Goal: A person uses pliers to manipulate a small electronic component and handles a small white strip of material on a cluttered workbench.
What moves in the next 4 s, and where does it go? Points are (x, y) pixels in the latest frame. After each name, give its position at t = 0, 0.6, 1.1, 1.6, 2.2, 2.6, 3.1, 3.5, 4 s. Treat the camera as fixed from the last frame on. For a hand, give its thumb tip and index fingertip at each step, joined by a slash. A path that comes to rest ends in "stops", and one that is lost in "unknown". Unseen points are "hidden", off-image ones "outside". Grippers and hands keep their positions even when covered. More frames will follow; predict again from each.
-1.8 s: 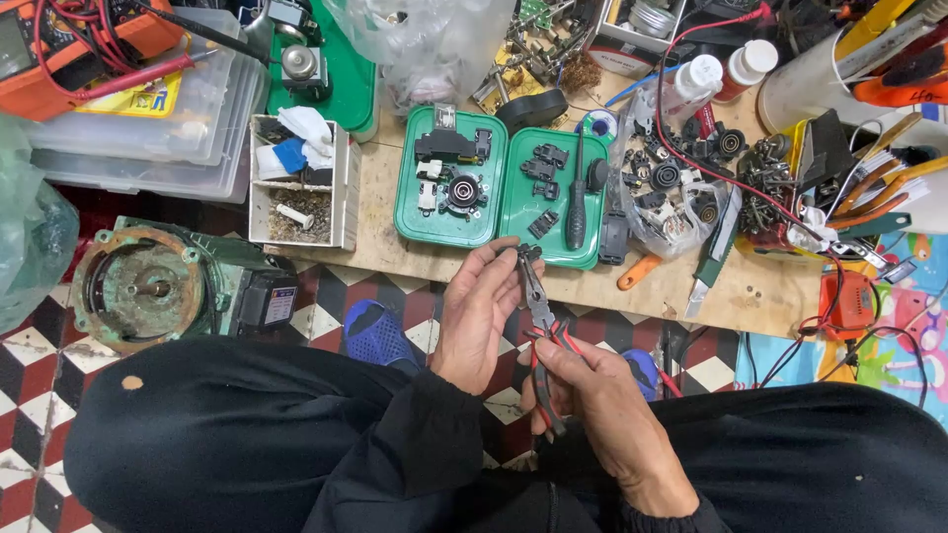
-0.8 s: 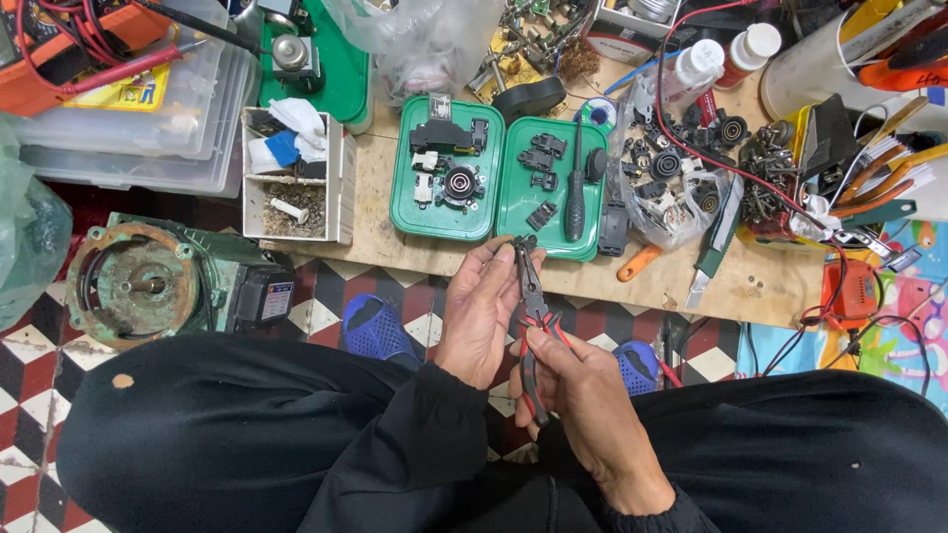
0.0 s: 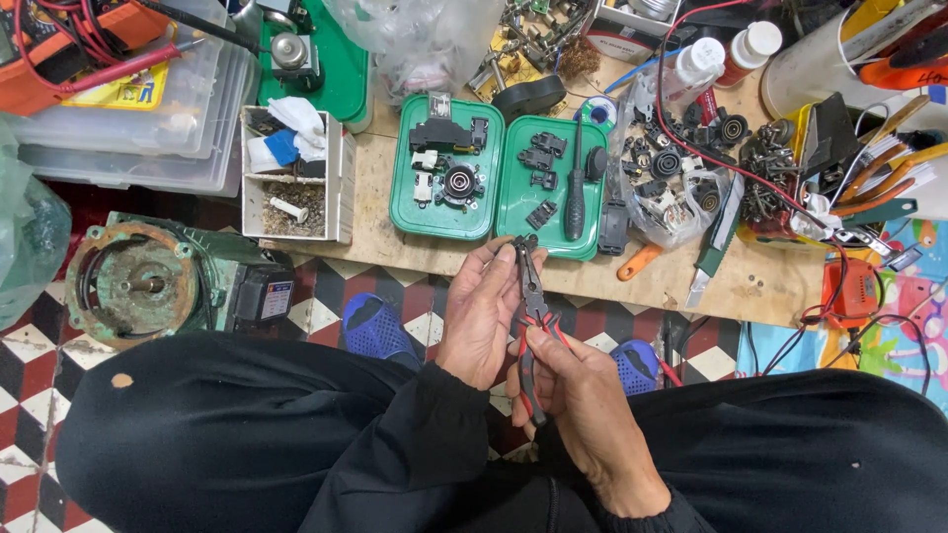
left hand: (506, 258)/(511, 244) (502, 255)/(507, 242) (495, 255)/(503, 245) (496, 253)/(500, 241) (519, 272)/(509, 234) (518, 273)/(508, 232) (521, 272)/(512, 234) (501, 260)/(502, 238) (498, 259)/(502, 232)
right hand: (540, 332)/(514, 349) (537, 335)/(505, 351) (538, 343)/(509, 356) (541, 341)/(512, 357) (549, 338)/(521, 352) (551, 339)/(530, 357) (550, 340)/(524, 354) (557, 336)/(529, 342) (549, 344)/(522, 379)

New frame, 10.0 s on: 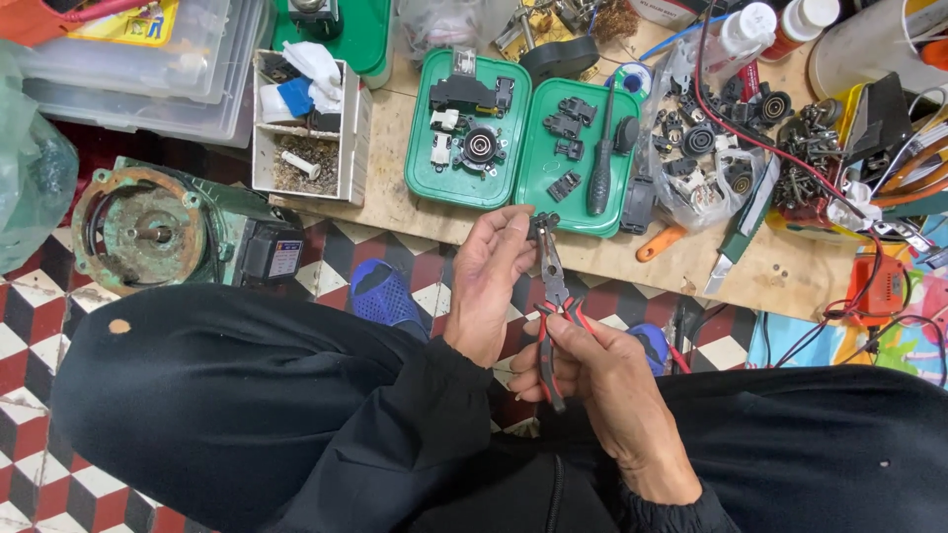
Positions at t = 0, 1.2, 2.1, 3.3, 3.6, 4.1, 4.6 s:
red and black needle-nose pliers: (557, 301) (552, 301) (544, 302) (634, 254) (621, 221) stops
small black electronic component: (542, 224) (544, 227) (542, 231) (536, 238) (565, 249) (577, 248) (580, 252)
left hand: (520, 225)/(530, 210) (521, 235)/(529, 217) (519, 238)/(524, 223) (521, 227)/(523, 224) (551, 234)/(547, 230) (566, 247)/(574, 227) (569, 252)/(575, 231)
right hand: (560, 321)/(530, 333) (560, 319)/(535, 334) (557, 314)/(524, 330) (611, 266)/(597, 271) (588, 240)/(590, 243) stops

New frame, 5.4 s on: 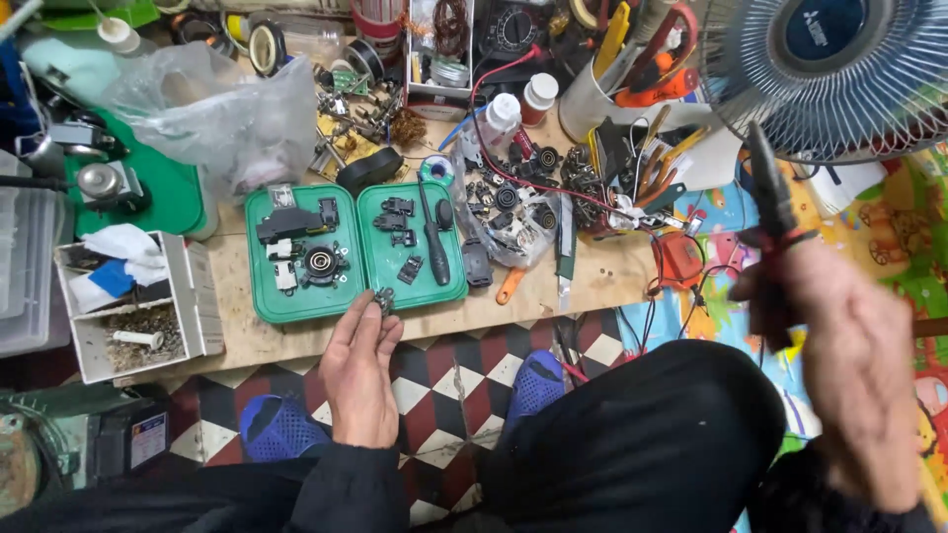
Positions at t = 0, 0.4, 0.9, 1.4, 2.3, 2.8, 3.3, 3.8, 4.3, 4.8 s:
red and black needle-nose pliers: (776, 222) (584, 289) (566, 275) stops
small black electronic component: (384, 299) (363, 303) (395, 284) (378, 300) (381, 281) (369, 282) (360, 309) (181, 280) (248, 211) hidden
small blue and tan sandpaper piece: hidden hidden hidden hidden hidden hidden hidden (248, 139) (335, 122) (351, 139)
left hand: (371, 315)/(369, 295) (350, 317)/(345, 298) (377, 301)/(376, 282) (364, 311)/(365, 296) (370, 307)/(372, 284) (355, 308)/(363, 282) (338, 278)/(363, 272) (192, 153)/(234, 182) (261, 97)/(309, 123) (308, 136)/(325, 126)
right hand: (801, 262)/(740, 294) (595, 307)/(595, 276) (598, 286)/(603, 270) (652, 199)/(641, 188) (610, 188)/(616, 185) (610, 191)/(608, 195) unknown

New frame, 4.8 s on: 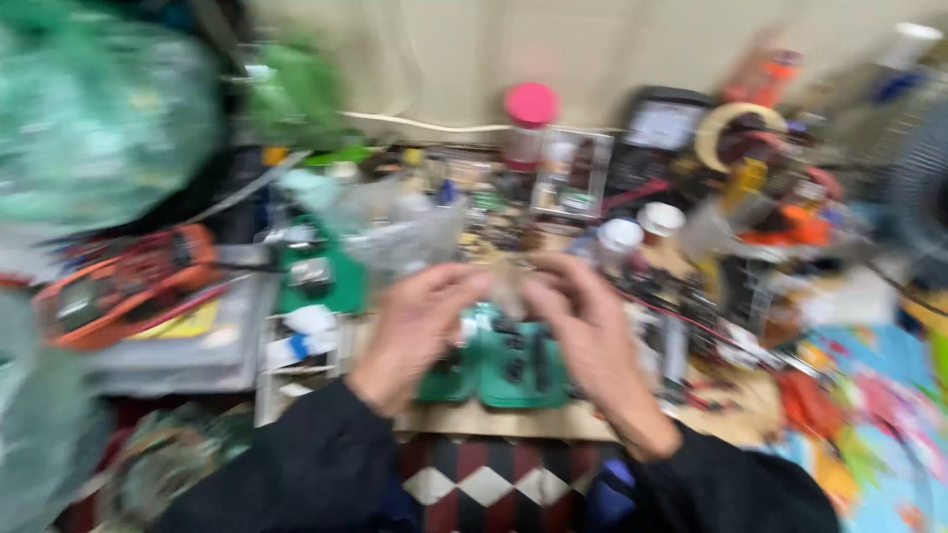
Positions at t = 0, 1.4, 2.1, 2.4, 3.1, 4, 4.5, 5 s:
small black electronic component: hidden (411, 340) (495, 362) (514, 349) (493, 340) (494, 348) (488, 339) (486, 330)
white strip: (674, 349) (674, 349) (674, 349) (639, 337) (543, 302) (538, 260) (556, 243) (549, 250)
left hand: (480, 284)/(489, 273) (436, 304)/(437, 294) (508, 330)/(515, 337) (521, 326)/(539, 333) (517, 302)/(525, 299) (511, 322)/(513, 319) (499, 311)/(505, 311) (497, 297)/(500, 295)
right hand: (535, 290)/(526, 263) (804, 311)/(798, 311) (671, 378)/(698, 373) (706, 381)/(715, 376) (569, 339)/(560, 310) (537, 291)/(542, 293) (554, 277)/(559, 281) (543, 284)/(550, 287)

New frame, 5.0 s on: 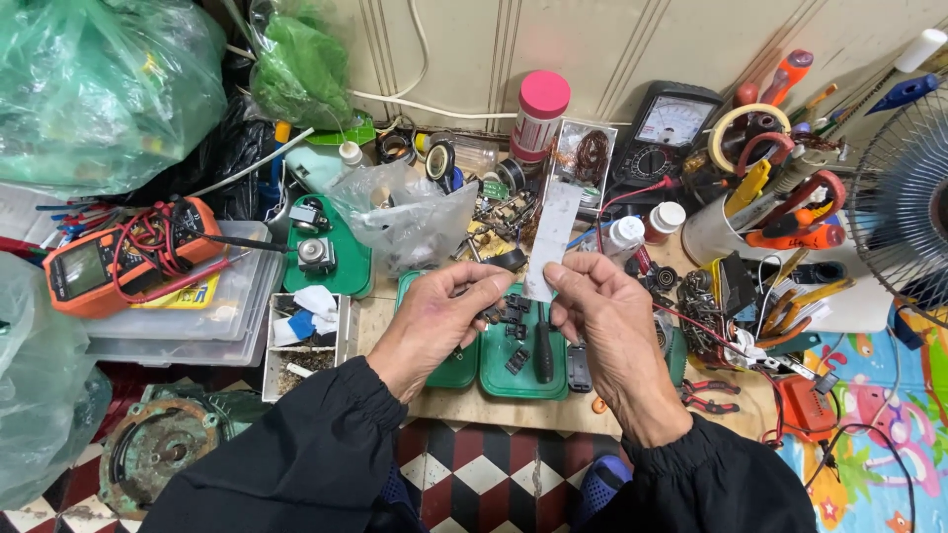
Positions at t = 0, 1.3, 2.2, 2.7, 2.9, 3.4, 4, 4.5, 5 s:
small black electronic component: (490, 312) (476, 307) (495, 320) (480, 317) (473, 301) (493, 310) hidden hidden (498, 296)
white strip: (552, 241) (543, 254) (568, 254) (558, 261) (546, 269) (523, 298) (548, 309) (537, 279) (558, 324)
left hand: (503, 279)/(505, 279) (496, 268)/(505, 267) (504, 284)/(509, 284) (489, 284)/(498, 277) (486, 264)/(493, 265) (531, 275)/(533, 266) (550, 289)/(541, 273) (529, 275)/(530, 266) (491, 275)/(514, 257)
right hand: (550, 269)/(556, 272) (605, 257)/(596, 241) (540, 283)/(543, 299) (535, 287)/(538, 303) (522, 299)/(525, 312) (514, 332)/(520, 347) (566, 291)/(570, 288) (554, 291)/(548, 274) (551, 289)/(555, 290)

